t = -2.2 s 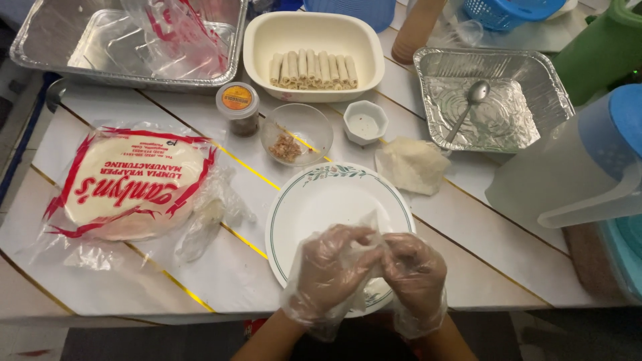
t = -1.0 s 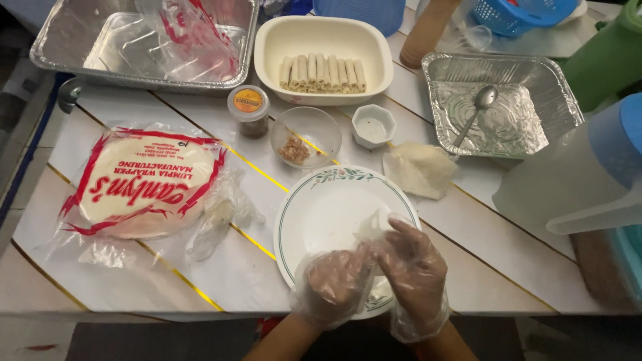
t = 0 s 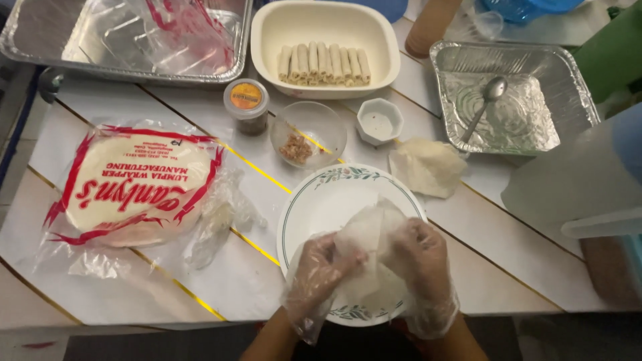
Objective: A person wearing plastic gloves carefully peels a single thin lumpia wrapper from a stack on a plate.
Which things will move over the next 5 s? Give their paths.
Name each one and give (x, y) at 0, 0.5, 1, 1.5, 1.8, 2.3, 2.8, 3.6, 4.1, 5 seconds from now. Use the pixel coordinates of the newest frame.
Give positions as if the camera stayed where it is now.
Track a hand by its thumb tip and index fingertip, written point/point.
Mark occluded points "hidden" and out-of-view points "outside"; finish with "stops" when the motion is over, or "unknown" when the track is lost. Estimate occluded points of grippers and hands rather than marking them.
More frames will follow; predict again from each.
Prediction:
thin white lumpia wrapper: (381, 256) (373, 270) (382, 262) (389, 265) (383, 271) (385, 273) (384, 259) (402, 243) (394, 270) (392, 260)
thin white lumpia wrapper: (363, 256) (361, 270) (365, 264) (362, 265) (363, 267) (377, 273) (370, 259) (366, 239) (368, 270) (370, 260)
left hand: (371, 254)/(370, 248) (347, 236)/(350, 243) (352, 239)/(351, 237) (347, 241)/(341, 231) (332, 243)/(317, 222) (362, 256)/(360, 252) (345, 249)/(340, 235) (359, 263)/(357, 253) (357, 252)/(366, 257) (343, 259)/(358, 246)
right hand: (394, 228)/(385, 235) (416, 231)/(393, 233) (397, 231)/(387, 240) (399, 232)/(389, 231) (390, 236)/(379, 231) (386, 244)/(371, 241) (402, 232)/(385, 235) (431, 230)/(413, 212) (393, 251)/(379, 241) (418, 231)/(409, 234)

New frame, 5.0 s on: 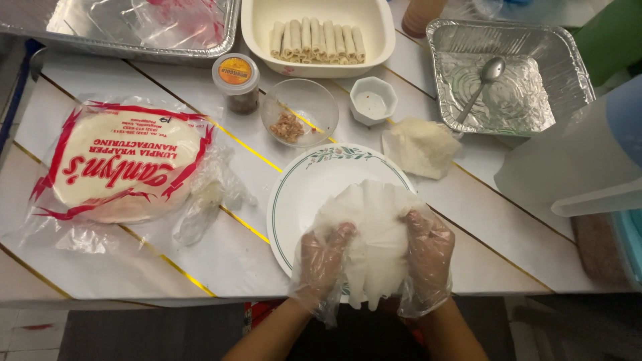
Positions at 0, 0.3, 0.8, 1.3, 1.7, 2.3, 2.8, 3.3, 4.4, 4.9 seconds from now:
thin white lumpia wrapper: (383, 241) (381, 230) (389, 239) (391, 235) (397, 241) (397, 242) (387, 232) (381, 238) (385, 238) (376, 220)
thin white lumpia wrapper: (361, 241) (359, 228) (361, 231) (365, 230) (367, 230) (370, 238) (358, 223) (355, 238) (356, 240) (351, 221)
left hand: (335, 240)/(350, 228) (358, 230)/(353, 237) (375, 238)/(363, 253) (367, 240)/(362, 242) (387, 243)/(377, 256) (368, 238)/(365, 253) (357, 231)/(349, 221) (351, 213)/(349, 218) (342, 211)/(343, 225) (360, 223)/(326, 234)
right hand: (409, 212)/(400, 214) (410, 208)/(400, 214) (409, 206)/(399, 212) (414, 204)/(406, 214) (407, 207)/(390, 202) (424, 201)/(415, 218) (394, 208)/(373, 220) (408, 213)/(397, 208) (417, 216)/(408, 223) (366, 223)/(365, 218)

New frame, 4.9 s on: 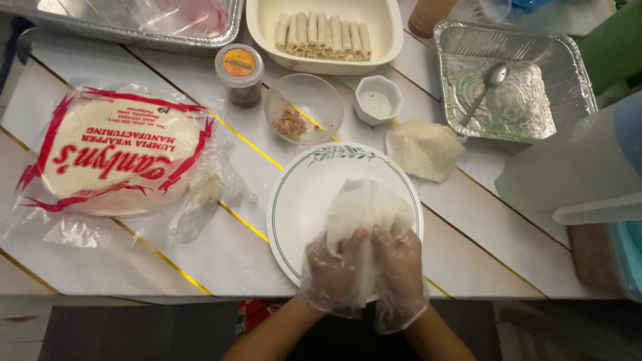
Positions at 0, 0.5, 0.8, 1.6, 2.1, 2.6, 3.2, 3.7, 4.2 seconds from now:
thin white lumpia wrapper: (381, 223) (388, 215) (387, 218) (383, 235) (381, 244) (390, 250) (402, 251) (409, 252) (416, 252)
thin white lumpia wrapper: (356, 223) (358, 217) (367, 220) (365, 237) (360, 246) (357, 252) (354, 261) (350, 257) (349, 257)
left hand: (365, 225)/(330, 235) (388, 229)/(379, 221) (406, 235)/(393, 222) (344, 224)/(348, 226) (350, 218)/(357, 237) (349, 220)/(333, 260) (351, 229)/(324, 263) (350, 231)/(321, 262) (341, 239)/(325, 256)
right hand: (370, 225)/(369, 220) (380, 220)/(377, 227) (391, 217)/(391, 213) (399, 217)/(400, 212) (400, 218)/(400, 212) (405, 215)/(405, 209) (415, 217)/(412, 209) (425, 218)/(421, 212) (432, 218)/(429, 217)

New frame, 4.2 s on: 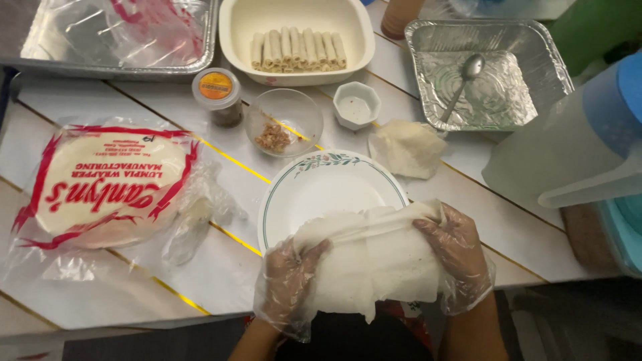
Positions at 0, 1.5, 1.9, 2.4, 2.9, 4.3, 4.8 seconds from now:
thin white lumpia wrapper: (403, 253) (409, 259) (414, 256) (420, 255) (426, 253) (461, 231) (350, 234)
thin white lumpia wrapper: (336, 265) (328, 267) (320, 262) (319, 262) (311, 260) (254, 244) (268, 266)
left hand: (327, 248)/(312, 267) (319, 252)/(305, 262) (316, 246)/(290, 268) (313, 245)/(276, 270) (307, 246)/(273, 272) (247, 233)/(248, 249) (235, 277)/(250, 254)
right hand: (415, 218)/(412, 216) (424, 225)/(423, 225) (431, 225)/(430, 225) (436, 225)/(434, 223) (441, 227)/(436, 220) (471, 210)/(469, 201) (423, 191)/(398, 168)

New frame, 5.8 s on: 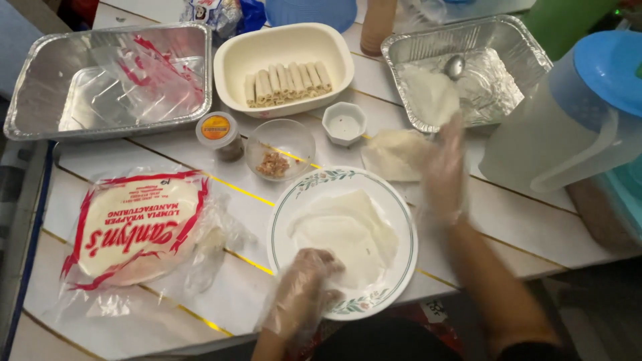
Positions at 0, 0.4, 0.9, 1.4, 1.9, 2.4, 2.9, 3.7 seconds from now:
thin white lumpia wrapper: (343, 239) (348, 227) (364, 251) (357, 229) (350, 230) (330, 189) (339, 224) (333, 224)
left hand: (336, 284)/(339, 262) (345, 255)/(341, 254) (314, 247)/(306, 242) (328, 231)/(319, 233) (321, 225)/(320, 230) (306, 210)/(303, 194) (296, 248)/(305, 247) (314, 197)/(298, 192)
right hand: (432, 143)/(444, 114) (360, 282)/(347, 246) (383, 202)/(377, 201) (383, 175)/(379, 176) (367, 196)/(370, 204) (377, 191)/(375, 186) (385, 222)/(377, 220) (346, 225)/(326, 193)

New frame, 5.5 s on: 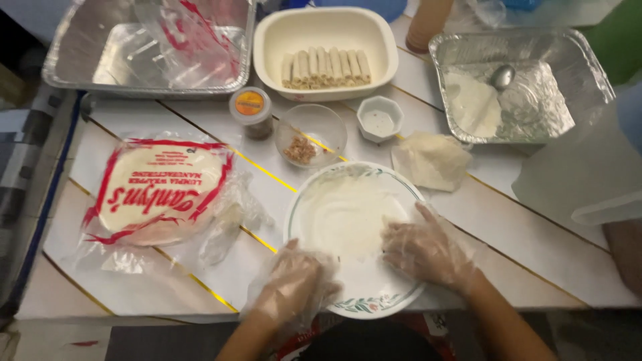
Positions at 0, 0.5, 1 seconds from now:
left hand: (310, 251)/(325, 248) (249, 148)/(238, 123) (242, 149)/(231, 119)
right hand: (392, 248)/(380, 231) (311, 149)/(304, 143) (334, 156)/(314, 139)

